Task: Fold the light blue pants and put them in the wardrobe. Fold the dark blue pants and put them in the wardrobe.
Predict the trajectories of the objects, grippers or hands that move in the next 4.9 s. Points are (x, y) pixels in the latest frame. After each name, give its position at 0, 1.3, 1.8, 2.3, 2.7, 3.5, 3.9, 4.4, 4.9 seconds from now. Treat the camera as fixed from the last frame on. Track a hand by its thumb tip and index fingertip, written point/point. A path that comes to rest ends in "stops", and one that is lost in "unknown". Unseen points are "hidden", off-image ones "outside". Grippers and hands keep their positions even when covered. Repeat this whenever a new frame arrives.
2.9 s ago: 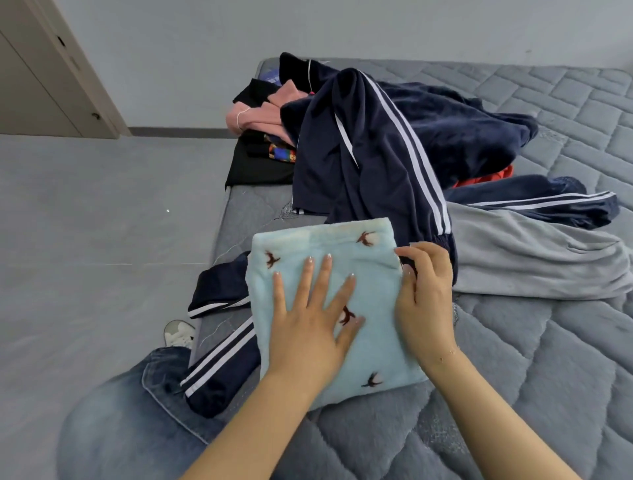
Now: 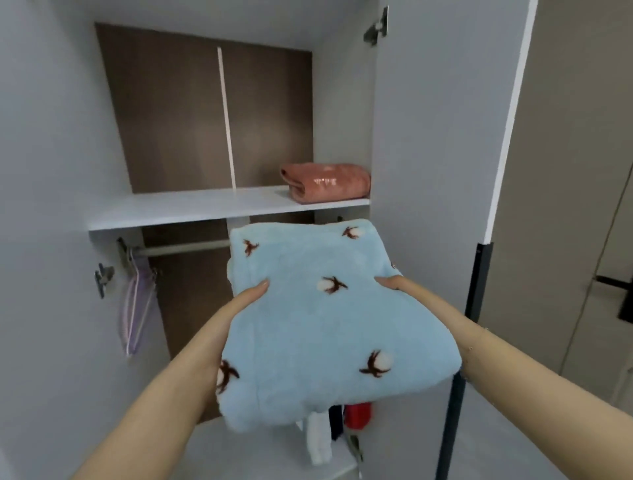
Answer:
light blue fleece pants: (331, 322) (323, 164) (323, 165) (323, 165) (322, 163) (331, 151) (327, 149) (327, 149) hidden
left hand: (314, 296)/(284, 272) (308, 144)/(312, 155) unknown
right hand: (366, 286)/(359, 270) (331, 146)/(335, 151) unknown

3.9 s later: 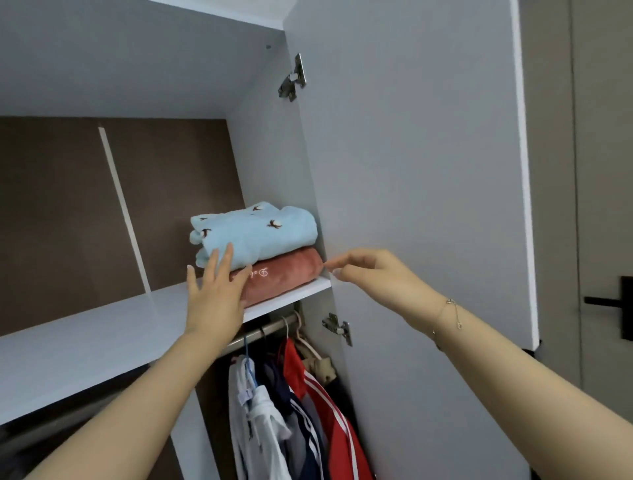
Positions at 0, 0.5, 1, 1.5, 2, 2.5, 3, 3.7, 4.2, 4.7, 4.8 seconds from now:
left hand: (246, 297)/(252, 259) outside unknown
right hand: (338, 270)/(323, 269) outside unknown

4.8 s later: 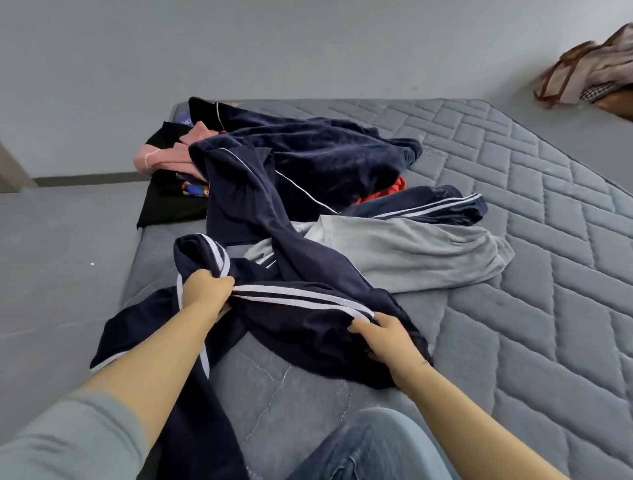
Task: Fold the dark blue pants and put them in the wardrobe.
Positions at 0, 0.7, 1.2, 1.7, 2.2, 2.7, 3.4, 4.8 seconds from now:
dark blue track pants with white stripes: (297, 317) (359, 297) (346, 300) (323, 292) (319, 299) (314, 319) (313, 316) (314, 310)
left hand: (225, 282)/(221, 284) (269, 361)/(268, 352) (231, 396)/(212, 380) outside (110, 349)/(112, 371) (33, 366)/(37, 366) outside (299, 401)/(302, 392)
right hand: (350, 325)/(356, 334) (478, 356)/(469, 337) (283, 362)/(279, 341) (213, 366)/(203, 357) (199, 369)/(192, 354) (199, 447)/(199, 445) (211, 383)/(186, 366) (461, 335)/(461, 339)

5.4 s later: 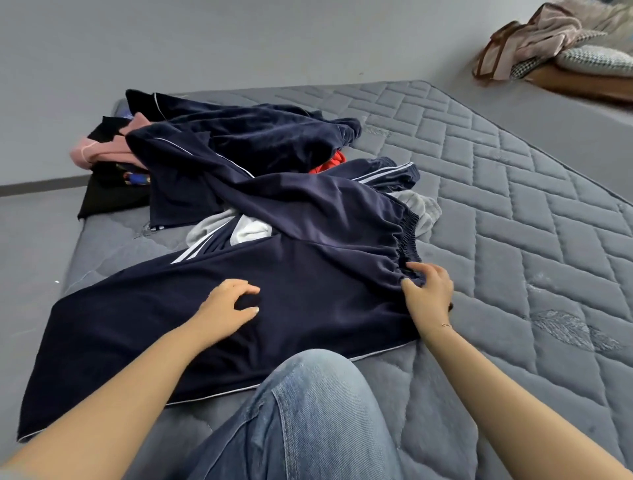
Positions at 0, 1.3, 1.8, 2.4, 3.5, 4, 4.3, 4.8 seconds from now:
dark blue track pants with white stripes: (272, 287) (253, 313) (261, 313) (262, 298) hidden (252, 311) (258, 298) (235, 317)
left hand: (256, 308)/(259, 290) (238, 299)/(240, 286) (229, 238)/(211, 232) (186, 222)/(189, 214) unknown
right hand: (407, 282)/(406, 266) (290, 290)/(288, 293) (326, 233)/(316, 228) (373, 234)/(384, 234) unknown

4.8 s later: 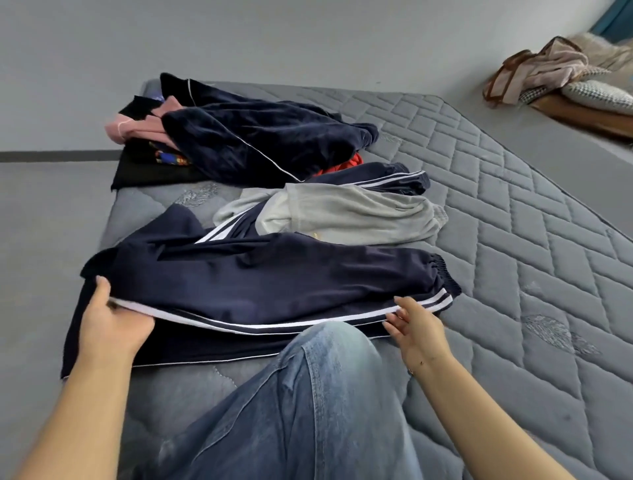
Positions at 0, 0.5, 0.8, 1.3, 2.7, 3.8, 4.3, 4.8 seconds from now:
dark blue track pants with white stripes: (267, 287) (274, 288) (259, 282) (242, 262) (277, 290) (248, 286) (268, 285) (274, 295)
left hand: (112, 268)/(132, 259) (66, 302)/(64, 294) (53, 316)/(58, 323) outside (85, 341)/(93, 361) outside (32, 356)/(36, 354) (123, 279)/(117, 259)
right hand: (392, 300)/(392, 302) (193, 329)/(185, 325) (167, 355)/(170, 334) (174, 268)/(186, 276) (189, 276)/(178, 268) (136, 381)/(114, 335) (182, 351)/(188, 345) (245, 280)/(238, 281)

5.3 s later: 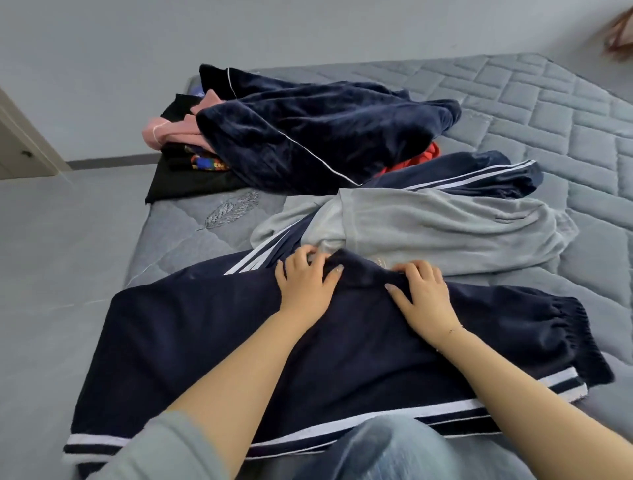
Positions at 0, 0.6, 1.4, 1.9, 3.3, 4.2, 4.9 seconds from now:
dark blue track pants with white stripes: (336, 346) (325, 363) (373, 337) (390, 353) (226, 339) (206, 341) (278, 342)
left hand: (337, 265)/(326, 255) (337, 338)/(348, 309) (383, 288)/(395, 275) (409, 284)/(409, 278) (73, 346)/(103, 368) (24, 288)/(11, 271) (279, 366)/(266, 301)
right hand: (390, 286)/(395, 273) (573, 334)/(600, 324) (609, 307)/(583, 288) outside (268, 346)/(286, 284) (304, 297)/(292, 300) (316, 317)/(321, 296)

